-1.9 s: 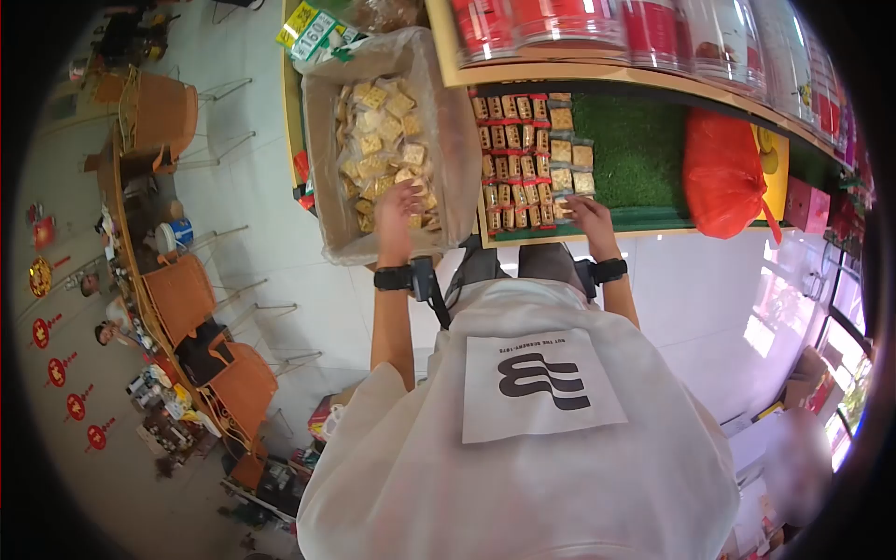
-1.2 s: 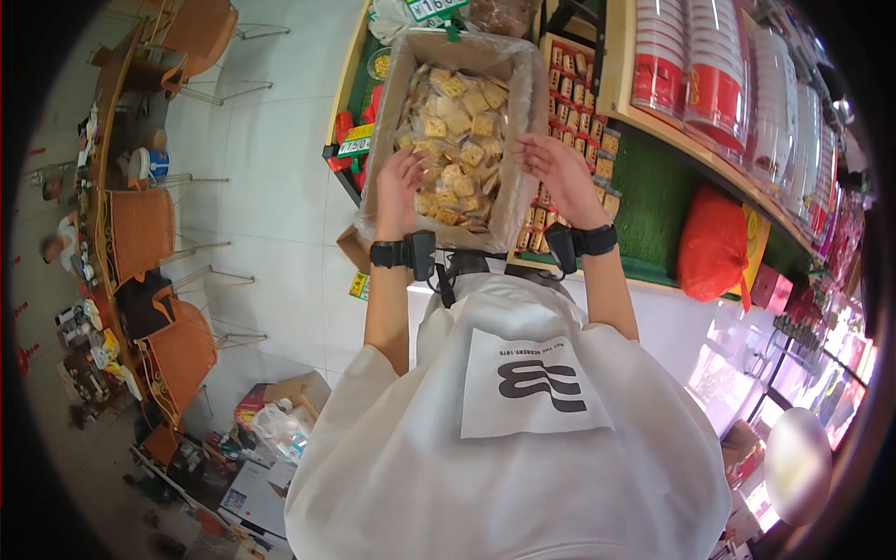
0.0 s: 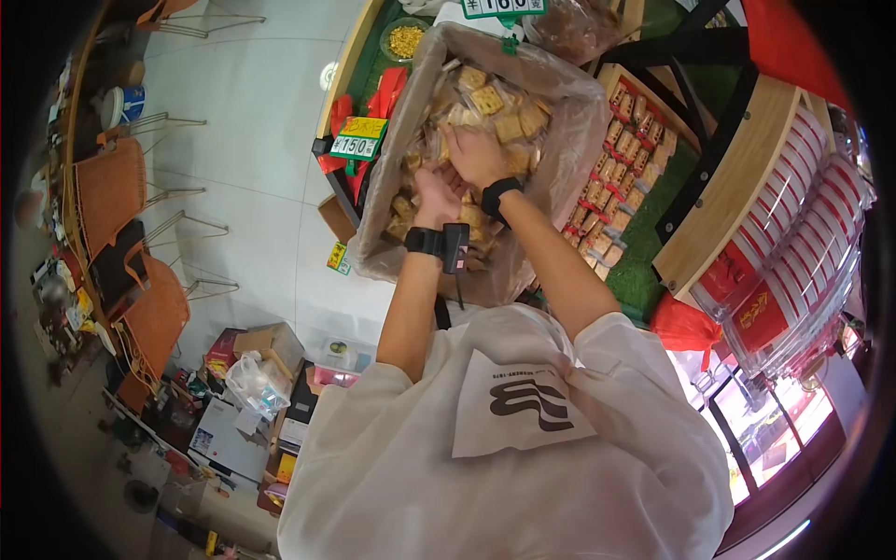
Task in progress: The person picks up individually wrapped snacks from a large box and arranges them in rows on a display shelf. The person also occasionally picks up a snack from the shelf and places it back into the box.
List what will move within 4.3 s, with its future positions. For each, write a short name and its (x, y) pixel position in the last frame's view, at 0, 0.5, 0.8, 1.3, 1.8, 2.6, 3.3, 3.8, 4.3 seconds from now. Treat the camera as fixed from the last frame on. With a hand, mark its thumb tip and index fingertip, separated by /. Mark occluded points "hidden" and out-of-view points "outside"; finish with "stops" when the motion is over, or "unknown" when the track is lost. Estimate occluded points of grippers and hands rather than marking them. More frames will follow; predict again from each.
wrapped square cracker snack: hidden (450, 162) (478, 186) (611, 264) (658, 292) (649, 248) (635, 253) stops
left hand: (434, 160)/(455, 158) (433, 179)/(454, 177) (444, 197)/(465, 190) (579, 262)/(589, 257) (653, 283)/(647, 285) (663, 259)/(656, 256) (595, 368)/(623, 348) (378, 279)/(431, 239) (426, 120)/(449, 114)
right hand: (447, 130)/(454, 139) (462, 156)/(466, 154) (493, 186)/(495, 175) (632, 280)/(633, 264) (663, 304)/(666, 290) (659, 262)/(654, 254) (627, 335)/(618, 320) (586, 272)/(564, 256) (536, 149)/(520, 142)

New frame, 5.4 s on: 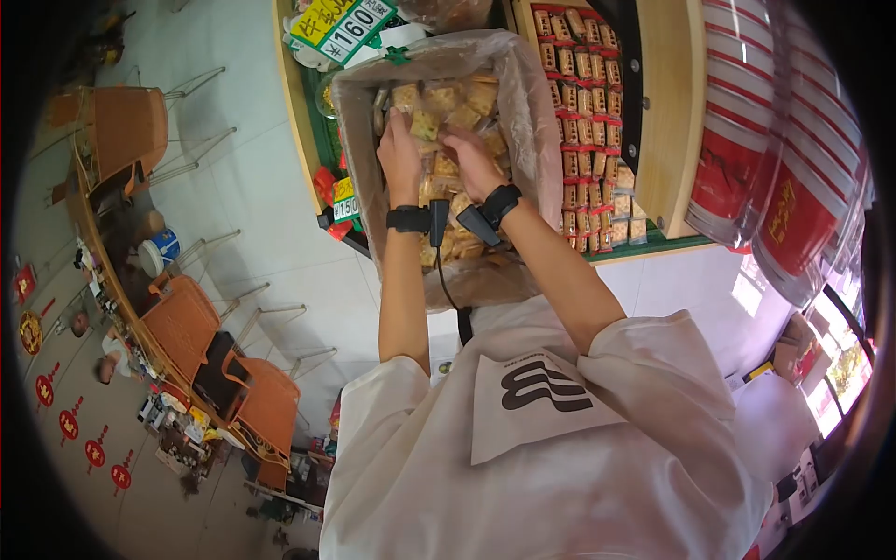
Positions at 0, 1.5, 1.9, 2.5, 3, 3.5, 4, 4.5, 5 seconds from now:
wrapped square cracker snack: (426, 127) (675, 161) (660, 137) (655, 131) stops
left hand: (392, 112)/(407, 117) (687, 165)/(675, 156) (661, 123)/(647, 116) (659, 170)/(659, 163) (501, 282)/(511, 250) (394, 351)/(410, 317) (367, 363)/(381, 328) (340, 323)/(358, 290) (397, 170)/(414, 163)
right hand: (447, 135)/(445, 127) (705, 186)/(691, 172) (698, 142)/(683, 135) (705, 171)/(693, 156) (617, 238)/(593, 222) (563, 275)/(541, 269) (555, 288)/(534, 280) (562, 276)/(538, 269) (464, 193)/(452, 195)

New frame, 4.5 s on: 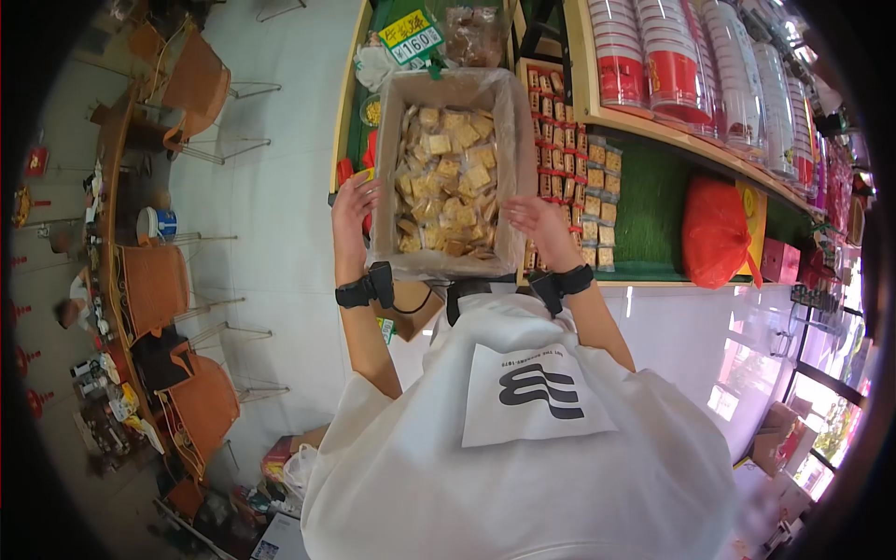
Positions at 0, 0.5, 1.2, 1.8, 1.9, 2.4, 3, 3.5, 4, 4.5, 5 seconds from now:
wrapped square cracker snack: hidden hidden (447, 188) (446, 175) (444, 174) (502, 160) (636, 202) (627, 149) (613, 138) stops
left hand: (346, 185)/(368, 175) (418, 129)/(428, 139) (439, 145)/(437, 153) (434, 160)/(434, 168) (425, 164)/(431, 170) (490, 155)/(495, 157) (655, 194)/(650, 195) (640, 143)/(631, 148) (631, 130)/(619, 137) (639, 144)/(629, 151) (568, 171)/(567, 176)
right hand: (530, 198)/(511, 200) (460, 164)/(450, 173) (454, 173)/(444, 177) (460, 163)/(455, 174) (461, 170)/(456, 175) (534, 181)/(528, 176) (661, 225)/(652, 218) (667, 166)/(655, 160) (648, 150)/(634, 146) (663, 181)/(649, 172) (607, 194)/(587, 189)

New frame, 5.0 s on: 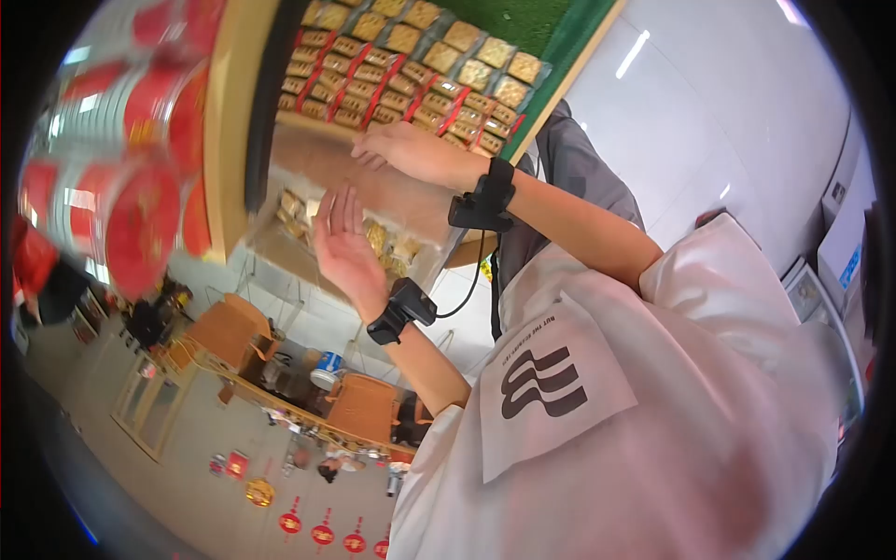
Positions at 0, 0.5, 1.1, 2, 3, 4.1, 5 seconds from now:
wrapped square cracker snack: hidden hidden hidden (304, 215) (293, 232) (449, 124) outside
left hand: (313, 220)/(332, 190) (333, 315)/(339, 289) (354, 349)/(354, 326) (284, 238)/(297, 219) (293, 257)/(300, 236) (427, 172)/(424, 166) (444, 240)/(442, 228)
right hand: (364, 143)/(358, 155) (367, 252)/(375, 250) (395, 264)/(403, 261) (292, 208)/(302, 198) (297, 223)/(293, 212) (411, 139)/(390, 121) outside

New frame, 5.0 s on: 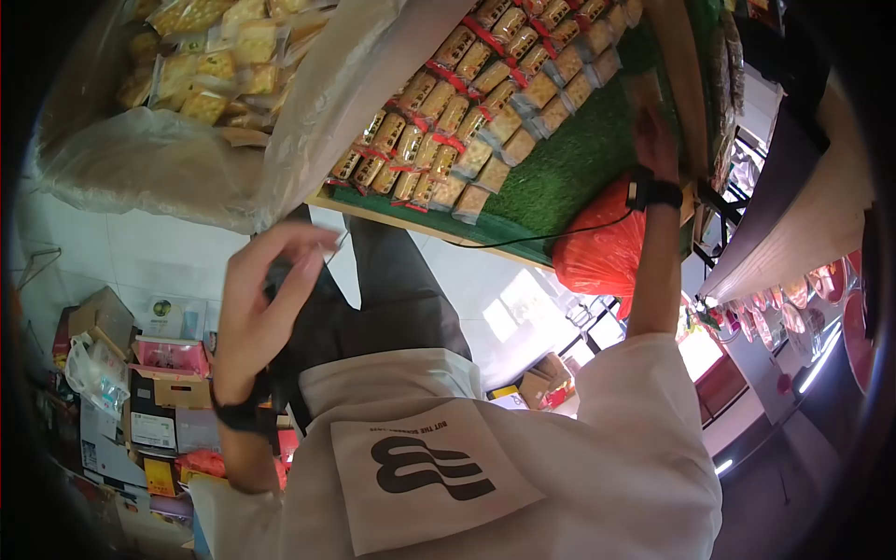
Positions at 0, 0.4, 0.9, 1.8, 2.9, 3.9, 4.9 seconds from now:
wrapped square cracker snack: (643, 92) (624, 56) (626, 51) (644, 52) stops
wrapped square cracker snack: hidden hidden hidden hidden (179, 90) (656, 308) (668, 138)
left hand: (319, 257)/(328, 229) (251, 287)/(261, 263) (238, 301)/(247, 280) unknown
right hand: (654, 113)/(648, 103) (626, 79)/(627, 66) (631, 77)/(635, 66) (291, 457)/(253, 384) (200, 101)/(208, 89) (642, 390)/(648, 353) (671, 153)/(672, 146)

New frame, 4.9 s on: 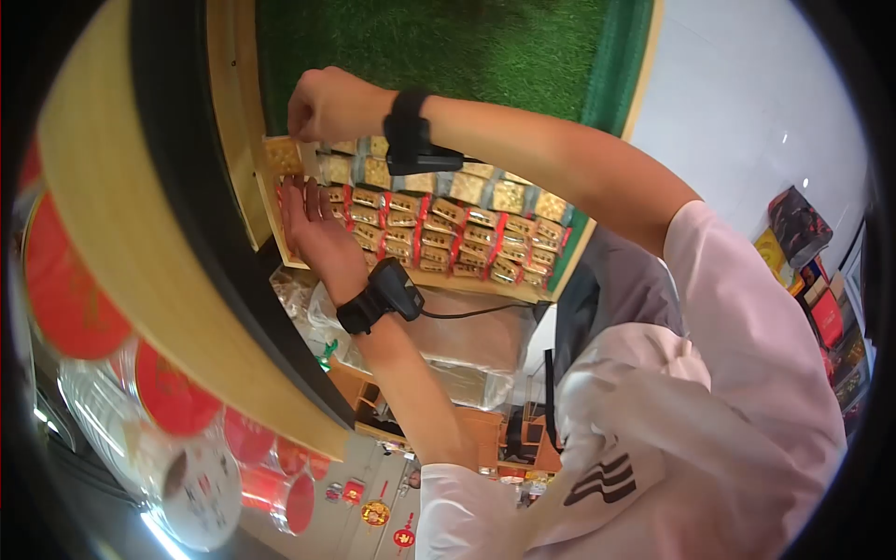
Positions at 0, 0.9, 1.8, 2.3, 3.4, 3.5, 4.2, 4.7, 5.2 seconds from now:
wrapped square cracker snack: (308, 157) (308, 131) hidden hidden hidden hidden hidden hidden hidden
wrapped square cracker snack: hidden hidden hidden hidden hidden (468, 352) (450, 393) (445, 435) (488, 392)
left hand: (291, 192)/(292, 176) (290, 217)/(297, 195) (435, 451)/(439, 424) (417, 467)/(419, 450) (478, 359)/(472, 348) (476, 353)/(471, 345) (444, 395)/(445, 389) (462, 446)/(457, 445) (506, 423)/(488, 418)
right hand: (305, 133)/(300, 132) (313, 103)/(306, 104) (393, 178)/(384, 168) (459, 429)/(455, 414) (475, 350)/(477, 341) (462, 366)/(467, 355) (444, 394)/(452, 385) (442, 423)/(441, 418) (509, 371)/(509, 357)

